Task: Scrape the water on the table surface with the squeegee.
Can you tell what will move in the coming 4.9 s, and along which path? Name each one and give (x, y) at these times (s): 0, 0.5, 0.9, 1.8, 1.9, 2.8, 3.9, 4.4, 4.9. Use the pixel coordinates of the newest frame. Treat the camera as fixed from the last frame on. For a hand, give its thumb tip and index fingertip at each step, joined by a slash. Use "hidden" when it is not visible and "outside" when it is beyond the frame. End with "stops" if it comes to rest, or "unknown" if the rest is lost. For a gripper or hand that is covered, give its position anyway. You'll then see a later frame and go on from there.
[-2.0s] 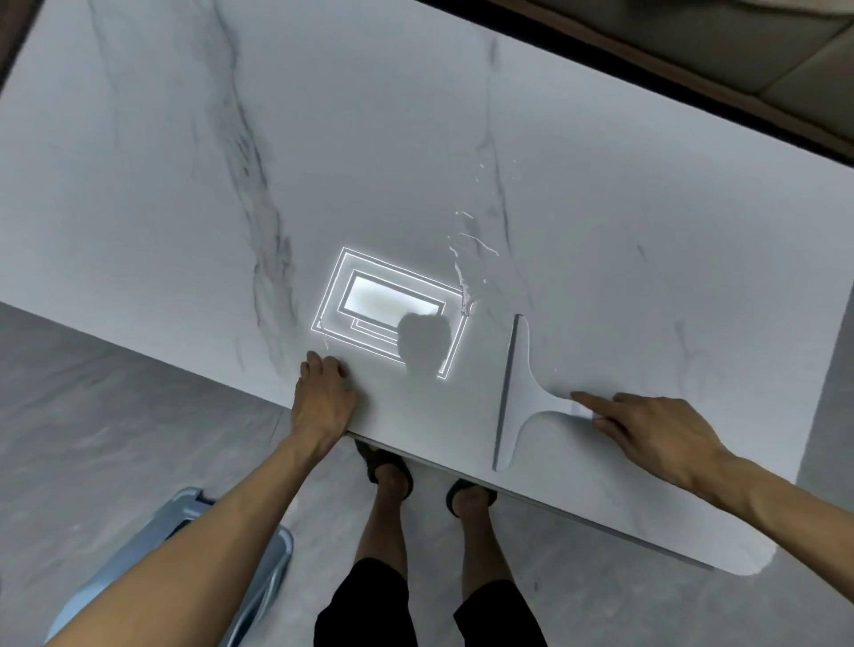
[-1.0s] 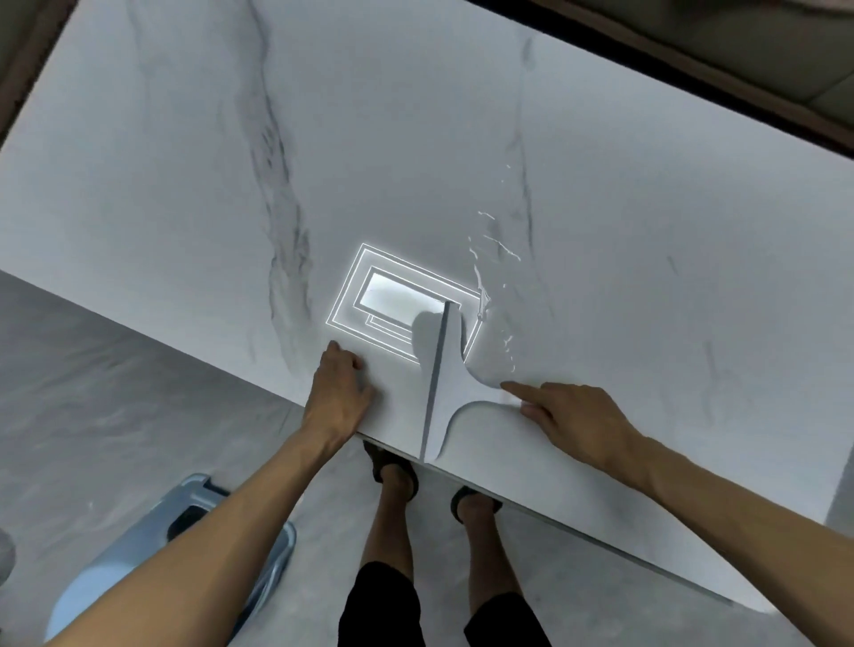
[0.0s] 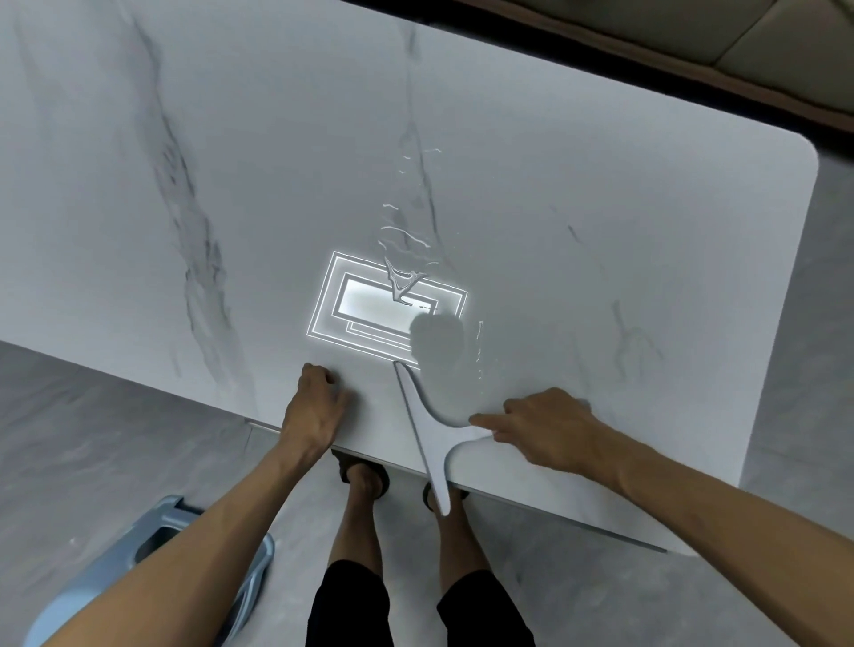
white plastic squeegee: (438, 438) (467, 262) (387, 18) (469, 103) (469, 40) (475, 91) (367, 146) (533, 170) (473, 21)
left hand: (342, 391)/(329, 385) (328, 303)/(320, 317) (315, 229)/(310, 222) (324, 213)/(320, 239) (312, 206)/(319, 245) (311, 208)/(319, 241) (291, 212)/(288, 219) (338, 249)/(347, 266) (337, 265)/(347, 264)
right hand: (500, 426)/(472, 410) (532, 267)/(512, 252) (419, 62)/(418, 50) (506, 123)/(505, 102) (493, 75)/(496, 63) (501, 124)/(502, 88) (432, 174)/(405, 143) (606, 185)/(577, 152) (473, 71)/(493, 30)

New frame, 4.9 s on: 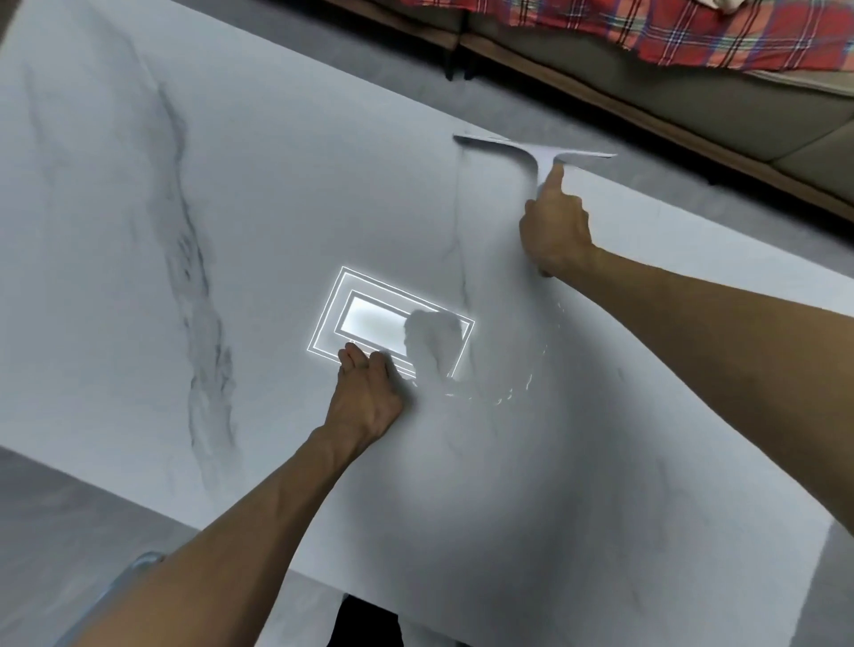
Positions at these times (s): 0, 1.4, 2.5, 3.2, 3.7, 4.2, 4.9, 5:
white plastic squeegee: (543, 156) (588, 185) (647, 247) (685, 385) (741, 259) (691, 315) (625, 443) (652, 480)
left hand: (361, 401)/(371, 394) (393, 463)/(389, 438) (453, 438)/(450, 435) (469, 429)/(474, 437) (480, 424)/(463, 408) (472, 431)/(474, 416) (412, 515)/(421, 491) (413, 526)/(425, 511)
right hand: (536, 209)/(563, 165) (597, 233)/(602, 194) (691, 294)/(684, 259) (738, 455)/(729, 400) (739, 312)/(740, 280) (697, 370)/(707, 326) (691, 532)/(681, 478) (721, 565)/(706, 509)

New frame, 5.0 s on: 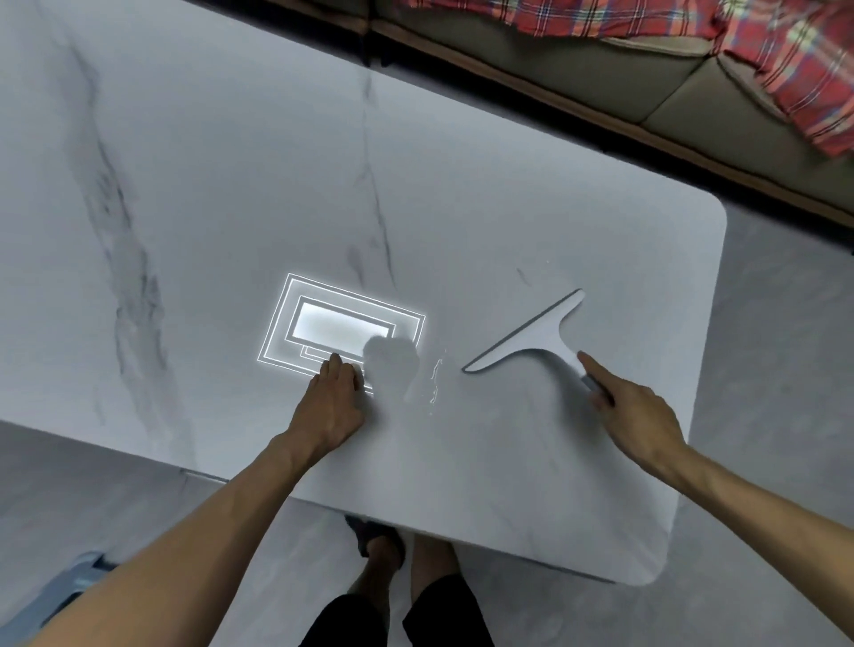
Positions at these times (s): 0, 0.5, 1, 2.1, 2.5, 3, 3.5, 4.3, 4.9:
white plastic squeegee: (542, 335) (392, 428) (372, 435) (391, 500) (532, 481) (329, 496) (513, 474) (529, 524) (594, 525)
left hand: (344, 407)/(353, 392) (292, 437)/(301, 422) (311, 473)/(319, 451) (333, 509)/(336, 495) (351, 502)/(351, 477) (306, 487)/(303, 475) (369, 497)/(384, 479) (436, 513)/(451, 499) (441, 506)/(441, 481)
right hand: (597, 387)/(584, 348) (450, 455)/(435, 418) (435, 436)/(417, 413) (461, 505)/(442, 478) (600, 495)/(576, 467) (382, 494)/(363, 471) (586, 493)/(565, 467) (598, 520)/(572, 504) (653, 520)/(623, 508)

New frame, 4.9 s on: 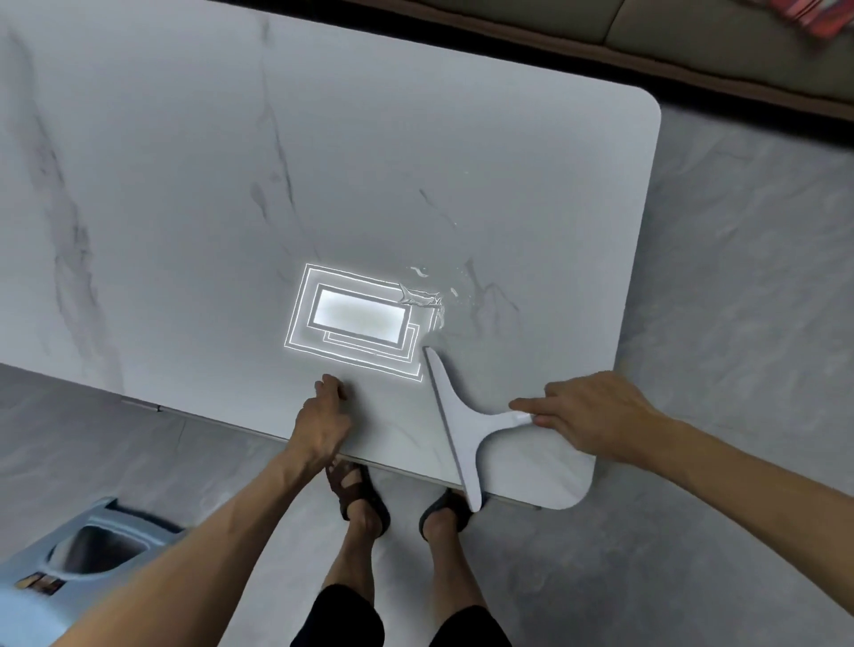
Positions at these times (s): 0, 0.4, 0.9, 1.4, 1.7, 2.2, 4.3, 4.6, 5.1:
white plastic squeegee: (468, 426) (361, 416) (498, 304) (548, 103) (504, 80) (515, 228) (596, 153) (508, 197) (588, 324)
left hand: (327, 416)/(333, 394) (299, 406)/(302, 391) (364, 360)/(365, 345) (375, 291)/(378, 286) (361, 290)/(360, 292) (372, 285)/(373, 278) (396, 321)/(396, 324) (396, 375)/(391, 365) (425, 405)/(412, 385)
right hand: (524, 417)/(504, 411) (413, 385)/(396, 381) (565, 308)/(544, 298) (559, 127)/(562, 114) (512, 115)/(507, 101) (577, 263)/(564, 228) (575, 194)/(599, 171) (529, 265)/(530, 217) (652, 372)/(626, 327)

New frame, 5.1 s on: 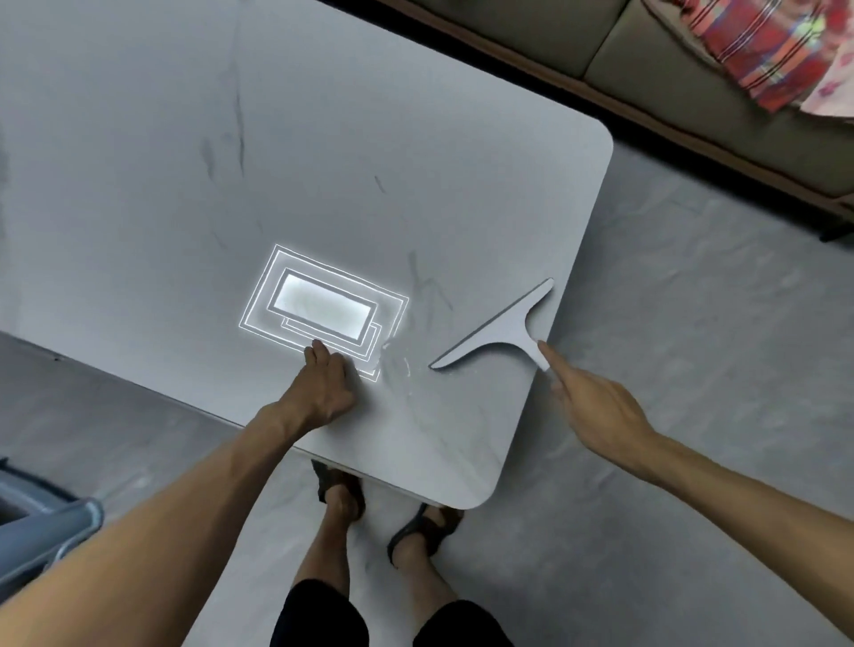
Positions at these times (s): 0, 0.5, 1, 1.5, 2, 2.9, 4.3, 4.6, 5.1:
white plastic squeegee: (510, 328) (545, 254) (411, 304) (287, 407) (399, 380) (381, 384) (546, 425) (464, 462) (389, 451)
left hand: (343, 388)/(335, 367) (339, 394)/(334, 381) (295, 371)/(288, 377) (233, 419)/(235, 408) (264, 400)/(263, 395) (291, 440)/(303, 421) (385, 466)/(386, 447) (346, 446)/(341, 428) (325, 448)/(325, 427)
right hand: (560, 381)/(544, 335) (532, 306)/(541, 278) (443, 378)/(450, 324) (380, 419)/(343, 394) (471, 403)/(452, 375) (459, 403)/(437, 384) (602, 413)/(589, 406) (521, 445)/(507, 436) (445, 423)/(435, 422)

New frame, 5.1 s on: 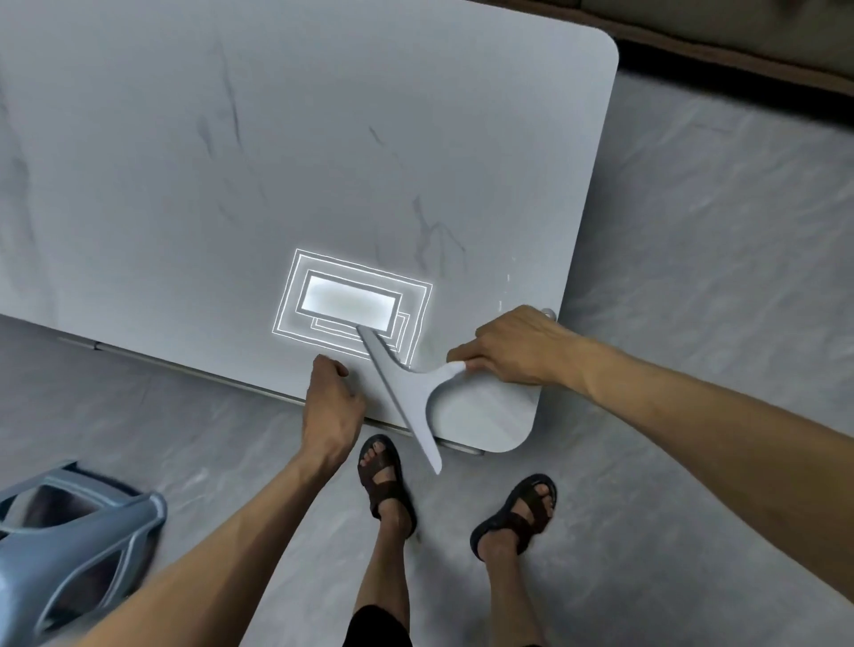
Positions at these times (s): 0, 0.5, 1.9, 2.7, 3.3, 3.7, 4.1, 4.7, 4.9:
white plastic squeegee: (412, 390) (562, 338) (496, 161) (622, 275) (594, 166) (597, 233) (600, 294) (411, 370) (360, 360)
left hand: (351, 398)/(348, 378) (426, 392)/(431, 371) (384, 359)/(375, 343) (435, 373)/(418, 345) (413, 372)/(404, 354) (425, 378)/(413, 349) (427, 380)/(416, 357) (361, 371)/(361, 371) (339, 370)/(335, 369)
right hand: (467, 354)/(457, 357) (634, 331)/(616, 326) (519, 204)/(517, 179) (695, 300)/(672, 279) (576, 181)/(572, 204) unknown

